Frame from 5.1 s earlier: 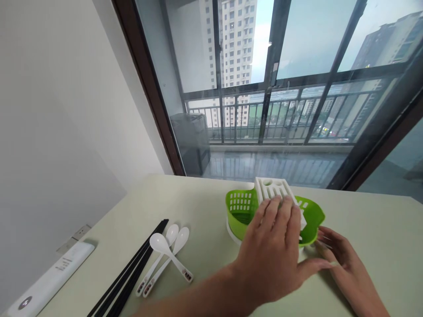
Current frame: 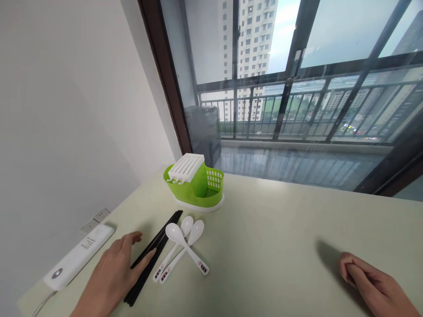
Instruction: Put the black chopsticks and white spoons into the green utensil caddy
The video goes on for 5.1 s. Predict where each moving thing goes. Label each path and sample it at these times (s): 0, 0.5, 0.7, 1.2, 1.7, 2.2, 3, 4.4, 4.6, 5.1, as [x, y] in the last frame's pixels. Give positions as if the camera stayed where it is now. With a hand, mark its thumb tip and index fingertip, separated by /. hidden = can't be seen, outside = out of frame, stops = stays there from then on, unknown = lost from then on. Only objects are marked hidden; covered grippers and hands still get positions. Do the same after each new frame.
pair of black chopsticks: [152, 249] [153, 245] [150, 242] [145, 227] [182, 245] [249, 259] [249, 262] [243, 279] stops
pair of black chopsticks: [153, 254] [152, 246] [150, 243] [145, 228] [182, 246] [248, 259] [251, 268] [253, 281] stops
pair of black chopsticks: [155, 256] [153, 247] [151, 244] [145, 228] [183, 247] [248, 260] [253, 270] [256, 283] stops
white spoon: [186, 247] [186, 247] [186, 247] [186, 247] [186, 247] [186, 247] [186, 247] [178, 240] [183, 237] [260, 250]
two white spoons: [180, 249] [180, 249] [180, 249] [180, 249] [180, 249] [180, 249] [180, 249] [186, 240] [187, 238] [263, 253]
left hand: [151, 248]/[141, 239] [152, 251]/[144, 237] [147, 248]/[143, 236] [135, 245]/[142, 236] [176, 261]/[181, 246] [228, 280]/[240, 258] [239, 294]/[240, 264] [180, 250]/[172, 249] [183, 248]/[178, 255] [252, 263]/[247, 271]
right hand: [341, 268]/[350, 285] [339, 266]/[347, 283] [341, 267]/[348, 284] [337, 266]/[344, 283] [334, 264]/[340, 279] [329, 257]/[332, 272] [332, 260]/[335, 275] [337, 266]/[341, 280] [334, 262]/[338, 277] [328, 256]/[328, 269]

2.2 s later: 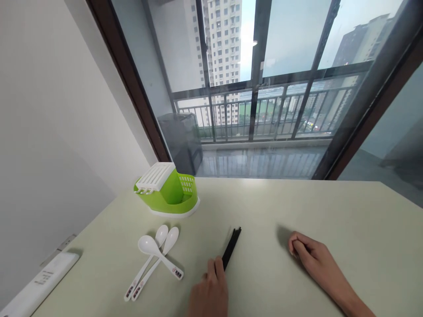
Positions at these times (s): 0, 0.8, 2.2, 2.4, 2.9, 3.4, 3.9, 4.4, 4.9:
pair of black chopsticks: [225, 260] [224, 262] [211, 279] stops
pair of black chopsticks: [226, 261] [227, 268] [224, 277] stops
pair of black chopsticks: [227, 262] [230, 269] [227, 278] stops
white spoon: [159, 255] [159, 255] [154, 255] [160, 251] [231, 248] [280, 257] [288, 268] [290, 280] [281, 288]
two white spoons: [154, 260] [154, 260] [163, 254] [163, 252] [233, 251] [283, 260] [290, 270] [295, 284] [291, 290]
left hand: [208, 286]/[220, 261] [219, 297]/[220, 266] [158, 266]/[151, 267] [160, 263]/[157, 272] [226, 263]/[223, 272] [269, 281]/[270, 281] [279, 296]/[274, 282] outside/[282, 294] [165, 187]/[160, 174]
right hand: [291, 243]/[295, 256] [294, 245]/[298, 258] [299, 249]/[303, 261] [296, 247]/[300, 259] [288, 242]/[290, 254] [277, 242]/[269, 228] [280, 242]/[273, 234] [282, 244]/[271, 241] [276, 247]/[268, 250]

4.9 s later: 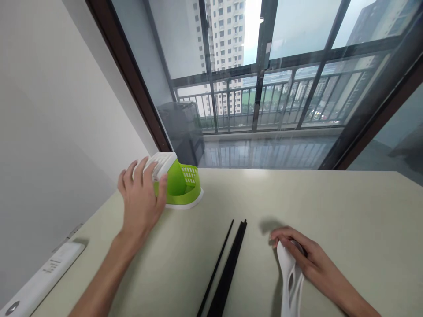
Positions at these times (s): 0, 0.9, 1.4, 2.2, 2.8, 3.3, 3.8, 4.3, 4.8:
green utensil caddy: [172, 182] [260, 181] [274, 184] stops
pair of black chopsticks: [217, 266] [217, 266] [217, 266] [220, 259] [193, 262] [200, 204] [199, 202] [235, 205] [258, 207]
white spoon: [286, 278] [274, 272] stops
left hand: [166, 178]/[159, 165] [275, 185]/[271, 167] [252, 186]/[256, 174] [219, 266]/[207, 267] [188, 263]/[189, 270] [201, 215]/[202, 214] [204, 212]/[203, 209] [234, 203]/[233, 202] [268, 208]/[264, 214]
right hand: [282, 238]/[272, 240] [309, 222]/[308, 221] [311, 218]/[310, 216] [307, 220]/[306, 220] [306, 221]/[306, 221] [305, 220]/[305, 220] [305, 220]/[305, 220] [302, 224]/[300, 222] [301, 225]/[293, 228]

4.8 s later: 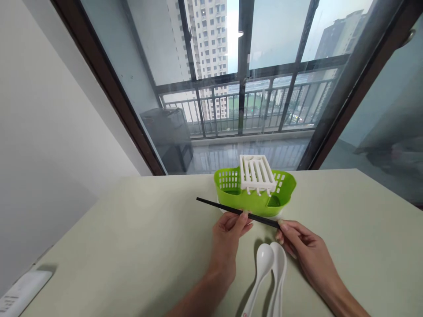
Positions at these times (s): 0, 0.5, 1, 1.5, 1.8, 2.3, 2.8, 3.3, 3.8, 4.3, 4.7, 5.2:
pair of black chopsticks: [241, 213] [235, 211] [166, 176] [230, 165] [232, 166] [236, 165] stops
pair of black chopsticks: [212, 278] [212, 278] [212, 278] [212, 278] [212, 278] [212, 278] [212, 278] [205, 260] [194, 234] [232, 228] [231, 220] [230, 220]
left hand: [250, 213]/[247, 219] [230, 209]/[232, 211] [166, 177]/[168, 178] [237, 160]/[231, 165] [236, 163]/[233, 166] [220, 159]/[219, 153] [213, 272]/[210, 269] [201, 269]/[202, 271] [194, 237]/[195, 237] [220, 217]/[218, 219] [224, 218]/[223, 221] [221, 219]/[219, 216]
right hand: [282, 227]/[276, 230] [278, 225]/[275, 235] [292, 216]/[284, 215] [280, 220]/[275, 219] [278, 221]/[273, 220] [278, 221]/[273, 219] [279, 223]/[275, 220] [280, 223]/[276, 220] [280, 223]/[276, 221] [281, 229]/[273, 228] [266, 240]/[262, 232] [269, 241]/[266, 239]

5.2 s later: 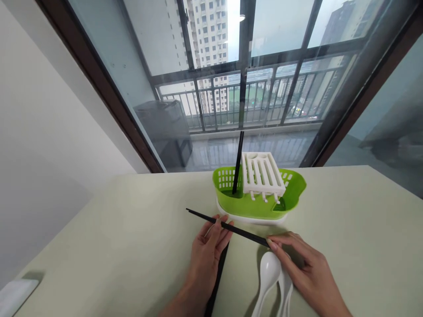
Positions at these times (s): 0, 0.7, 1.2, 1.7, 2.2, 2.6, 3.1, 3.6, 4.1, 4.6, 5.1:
pair of black chopsticks: [230, 227] [230, 224] [210, 215] [213, 152] [226, 163] [232, 164] stops
pair of black chopsticks: [219, 274] [219, 274] [219, 274] [219, 274] [219, 274] [219, 274] [219, 274] [206, 260] [228, 237] [231, 224] [232, 225]
left hand: [221, 223]/[218, 218] [215, 221]/[213, 216] [195, 210]/[194, 207] [219, 151]/[217, 149] [230, 162]/[227, 163] [232, 164]/[230, 158] [218, 262]/[214, 251] [190, 275]/[203, 269] [222, 225]/[218, 224] [226, 221]/[223, 220] [229, 224]/[229, 220]
right hand: [272, 248]/[269, 244] [275, 242]/[271, 240] [285, 232]/[278, 231] [279, 230]/[274, 232] [278, 230]/[273, 236] [278, 230]/[274, 237] [280, 231]/[275, 236] [281, 231]/[278, 237] [278, 235]/[274, 244] [275, 239]/[270, 233] [275, 238]/[272, 233]

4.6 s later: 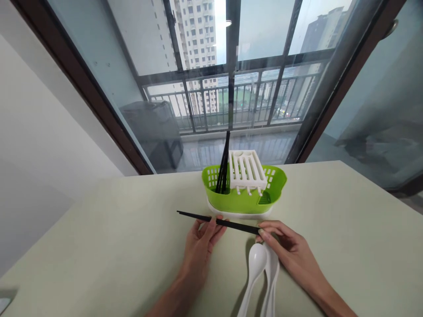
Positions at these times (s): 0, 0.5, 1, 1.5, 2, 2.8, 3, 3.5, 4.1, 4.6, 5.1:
pair of black chopsticks: [221, 222] [222, 223] [220, 220] [160, 172] [205, 154] [219, 165] stops
white spoon: [252, 278] [252, 278] [252, 278] [252, 278] [252, 278] [252, 278] [252, 278] [241, 272] [199, 228] [208, 169] [221, 187]
left hand: [217, 220]/[214, 218] [219, 221]/[219, 219] [208, 216]/[211, 219] [146, 162]/[152, 168] [213, 148]/[207, 151] [184, 176]/[189, 178] [239, 245]/[237, 242] [244, 271]/[239, 261] [201, 210]/[201, 213] [204, 168]/[206, 164] [216, 189]/[220, 186]
right hand: [263, 233]/[258, 228] [263, 232]/[260, 228] [262, 230]/[257, 230] [273, 220]/[265, 212] [272, 221]/[264, 215] [271, 222]/[263, 217] [272, 221]/[264, 217] [274, 223]/[267, 220] [270, 223]/[263, 221] stops

